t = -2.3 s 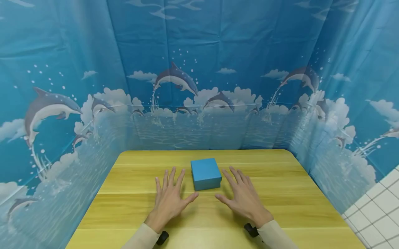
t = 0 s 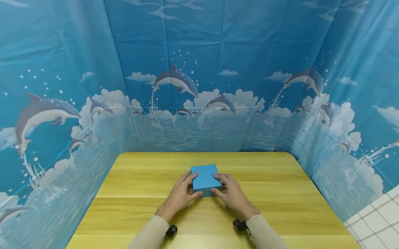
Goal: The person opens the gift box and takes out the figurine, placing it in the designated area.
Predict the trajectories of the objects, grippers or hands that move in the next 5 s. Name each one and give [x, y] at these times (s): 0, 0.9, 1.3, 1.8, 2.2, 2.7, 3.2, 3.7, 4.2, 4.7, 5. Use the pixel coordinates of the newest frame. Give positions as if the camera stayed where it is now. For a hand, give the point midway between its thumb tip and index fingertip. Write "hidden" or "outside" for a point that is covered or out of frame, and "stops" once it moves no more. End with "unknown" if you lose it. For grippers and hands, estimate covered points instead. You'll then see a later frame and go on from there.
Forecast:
blue gift box lid: [206, 178] [206, 182] [206, 185] [208, 190] [210, 193] [212, 197] [213, 201] stops
blue gift box base: [207, 188] [208, 193] [207, 196] [209, 201] [211, 204] [213, 208] [214, 212] stops
left hand: [206, 183] [207, 187] [207, 190] [208, 194] [210, 198] [211, 201] [212, 205] [212, 208] [213, 209] [211, 205] [209, 203]
right hand: [218, 182] [219, 187] [219, 190] [220, 196] [222, 201] [224, 204] [225, 209] [227, 212] [227, 212] [228, 202] [228, 203]

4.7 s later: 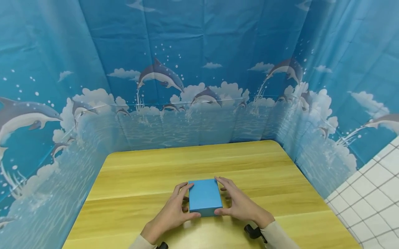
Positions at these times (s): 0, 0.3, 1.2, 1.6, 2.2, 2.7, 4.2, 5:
blue gift box lid: [204, 195] [204, 195] [205, 194] [203, 193] [203, 191] [200, 189] [178, 178] [168, 179]
left hand: [203, 197] [202, 195] [201, 194] [200, 192] [199, 191] [196, 188] [173, 173] [164, 174]
right hand: [220, 193] [220, 194] [219, 193] [217, 191] [217, 190] [215, 188] [195, 173] [187, 174]

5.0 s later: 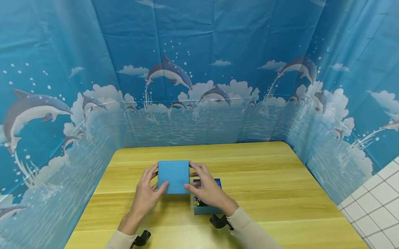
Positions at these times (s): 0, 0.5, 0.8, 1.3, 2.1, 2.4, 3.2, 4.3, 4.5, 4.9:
blue gift box lid: [173, 177] [171, 176] [169, 177] [167, 179] [163, 182] [163, 182] [165, 185] stops
left hand: [170, 172] [166, 172] [165, 173] [162, 178] [158, 187] [159, 187] [165, 186] [191, 191] [194, 192] [201, 194]
right hand: [192, 173] [190, 175] [188, 176] [185, 180] [180, 192] [180, 193] [181, 189] [198, 188] [201, 189] [204, 193]

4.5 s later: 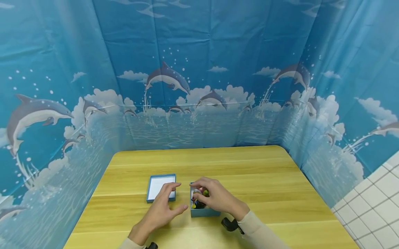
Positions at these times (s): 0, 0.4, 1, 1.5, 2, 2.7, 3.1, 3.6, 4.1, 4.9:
left hand: [191, 194] [197, 196] [205, 195] stops
right hand: [197, 191] [201, 195] [202, 199] [201, 202] [201, 203] [202, 202] [203, 201] [204, 199] [206, 199] [205, 194]

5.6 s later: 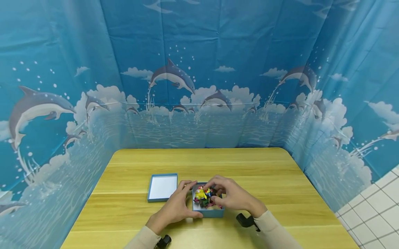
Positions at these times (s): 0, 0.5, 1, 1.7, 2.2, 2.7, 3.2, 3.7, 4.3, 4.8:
figurine with spiky yellow and black hair: [205, 194] [209, 191] [214, 189] [219, 186] [222, 184] [224, 182] [226, 179] [229, 178] [229, 180] [229, 181]
right hand: [213, 194] [214, 190] [217, 187] [221, 183] [224, 181] [226, 180] [228, 178] [232, 177] [234, 179] [233, 180]

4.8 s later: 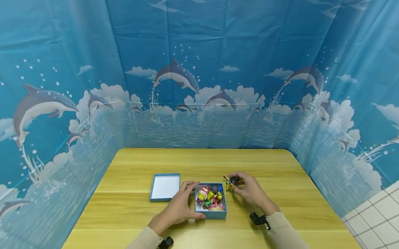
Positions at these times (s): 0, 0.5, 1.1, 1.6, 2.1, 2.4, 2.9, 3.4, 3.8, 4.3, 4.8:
right hand: [236, 182] [235, 183] [234, 183] [234, 182] [231, 180] [227, 181] [223, 186] [219, 190] stops

